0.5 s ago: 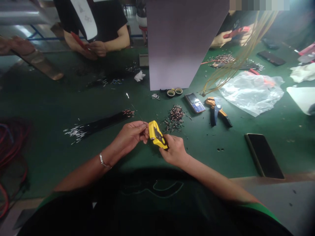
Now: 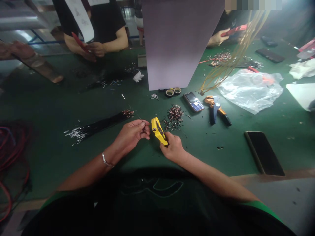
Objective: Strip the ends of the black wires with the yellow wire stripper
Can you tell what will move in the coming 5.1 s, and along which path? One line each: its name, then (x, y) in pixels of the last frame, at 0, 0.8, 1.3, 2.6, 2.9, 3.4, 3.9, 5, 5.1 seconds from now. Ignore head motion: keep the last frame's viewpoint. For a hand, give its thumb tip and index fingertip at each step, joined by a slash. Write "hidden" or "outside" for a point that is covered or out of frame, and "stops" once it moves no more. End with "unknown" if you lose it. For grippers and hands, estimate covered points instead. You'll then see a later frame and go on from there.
yellow wire stripper: (159, 133) (164, 133) (162, 140) (161, 143) (159, 146) (161, 144) (160, 145) (160, 138) (161, 137)
single black wire: (135, 112) (118, 108) (122, 108) (124, 108) (123, 108) (124, 106) (124, 106) (127, 108) (124, 106)
left hand: (147, 124)/(149, 125) (134, 116)/(138, 117) (136, 119)/(138, 119) (135, 119)/(138, 121) (135, 121)/(138, 121) (135, 121)/(137, 121) (136, 120)/(138, 122) (137, 119)/(140, 120) (135, 118)/(138, 119)
right hand: (162, 143)/(162, 141) (162, 149)/(156, 140) (164, 160)/(153, 152) (158, 162)/(157, 158) (157, 163)/(157, 160) (160, 163)/(155, 159) (158, 163)/(157, 160) (157, 154)/(158, 150) (158, 153)/(159, 149)

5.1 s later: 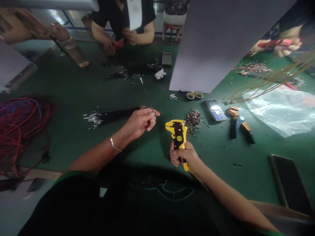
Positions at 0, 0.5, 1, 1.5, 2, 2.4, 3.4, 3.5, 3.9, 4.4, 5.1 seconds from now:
yellow wire stripper: (179, 139) (180, 141) (177, 143) (178, 145) (178, 146) (177, 146) (173, 145) (173, 145) (170, 145) (173, 141) (174, 147)
right hand: (173, 155)/(174, 151) (174, 157)/(172, 150) (174, 163)/(168, 154) (173, 163)/(169, 157) (171, 162)/(171, 159) (170, 161)/(171, 159) (170, 159)/(169, 154) (170, 159)/(170, 154) (170, 159)/(169, 155) (172, 155)/(171, 150) (170, 164)/(170, 161)

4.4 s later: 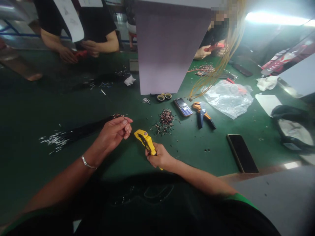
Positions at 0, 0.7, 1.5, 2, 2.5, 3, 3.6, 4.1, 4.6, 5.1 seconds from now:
yellow wire stripper: (149, 145) (149, 151) (134, 198) (155, 143) (153, 142) (155, 141) (154, 144) stops
single black wire: (117, 109) (118, 113) (110, 111) (105, 109) (101, 110) (103, 113) (109, 117) (112, 119) (113, 118) (115, 119)
left hand: (130, 122)/(131, 122) (126, 125)/(128, 126) (123, 124)/(123, 125) (118, 119)/(120, 121) (118, 118)/(122, 119) (119, 119)/(123, 119) (120, 119)/(123, 119) (121, 121)/(124, 120) stops
right hand: (149, 159)/(148, 155) (147, 169)/(148, 166) (147, 182)/(147, 182) (149, 160)/(147, 152) (149, 160)/(146, 151) (150, 159)/(146, 149) (152, 164)/(144, 154) (153, 164)/(145, 155) stops

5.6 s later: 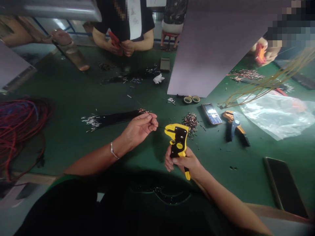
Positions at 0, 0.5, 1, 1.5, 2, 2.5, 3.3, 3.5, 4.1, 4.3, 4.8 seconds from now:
yellow wire stripper: (179, 145) (180, 146) (180, 146) (179, 146) (179, 146) (179, 146) (177, 148) (177, 149) stops
single black wire: (147, 112) (148, 113) (145, 109) (147, 112) (148, 113) (149, 113) (152, 116) stops
left hand: (153, 117)/(156, 117) (153, 117)/(156, 117) (150, 114)/(152, 114) (152, 116)/(154, 115) (152, 117)/(154, 116) (152, 117)/(154, 116) (155, 122)/(157, 119) stops
right hand: (173, 161)/(171, 156) (172, 161)/(172, 158) (174, 164)/(170, 155) (175, 165)/(169, 155) (175, 165)/(169, 157) (175, 165)/(169, 156) (175, 169)/(168, 159) (175, 170)/(168, 161) (171, 170)/(168, 165) (171, 170)/(169, 166) (170, 167)/(170, 164)

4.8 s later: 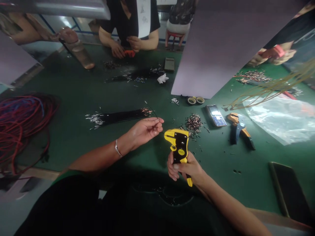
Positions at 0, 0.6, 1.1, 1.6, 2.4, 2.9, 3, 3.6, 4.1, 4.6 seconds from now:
yellow wire stripper: (181, 151) (176, 150) (176, 151) (173, 158) (168, 171) (183, 145) (185, 143) (190, 137) stops
single black wire: (157, 116) (154, 111) (153, 107) (153, 105) (144, 102) (148, 102) (148, 102) (159, 115) (156, 116) (158, 117)
left hand: (160, 122)/(162, 121) (159, 119)/(162, 118) (161, 119)/(165, 119) (163, 117)/(166, 117) (154, 115)/(156, 114) (158, 112)/(160, 114) (159, 113)/(161, 115) (170, 130)/(172, 132) (168, 131)/(171, 134) (169, 134)/(172, 137)

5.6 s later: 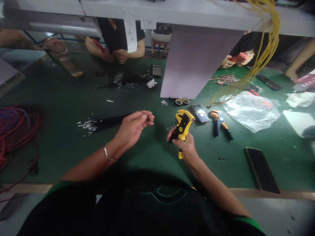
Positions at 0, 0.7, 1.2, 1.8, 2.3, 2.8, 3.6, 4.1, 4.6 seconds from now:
yellow wire stripper: (182, 128) (177, 131) (176, 132) (175, 134) (176, 134) (175, 135) (173, 134) (172, 132) (173, 131)
single black wire: (134, 112) (138, 115) (143, 120) (145, 121) (145, 121) (147, 122) stops
left hand: (148, 116)/(151, 115) (151, 119)/(154, 117) (155, 123)/(158, 123) (157, 125)/(159, 125) (157, 126)/(159, 126) (158, 127)/(160, 127) (159, 126)/(161, 127) stops
right hand: (173, 141)/(174, 132) (169, 146)/(168, 136) (167, 145)/(166, 137) (167, 145)/(166, 139) (166, 144)/(167, 141) (166, 144)/(168, 141) (166, 142)/(167, 141) (166, 140)/(168, 140) (167, 138)/(168, 138)

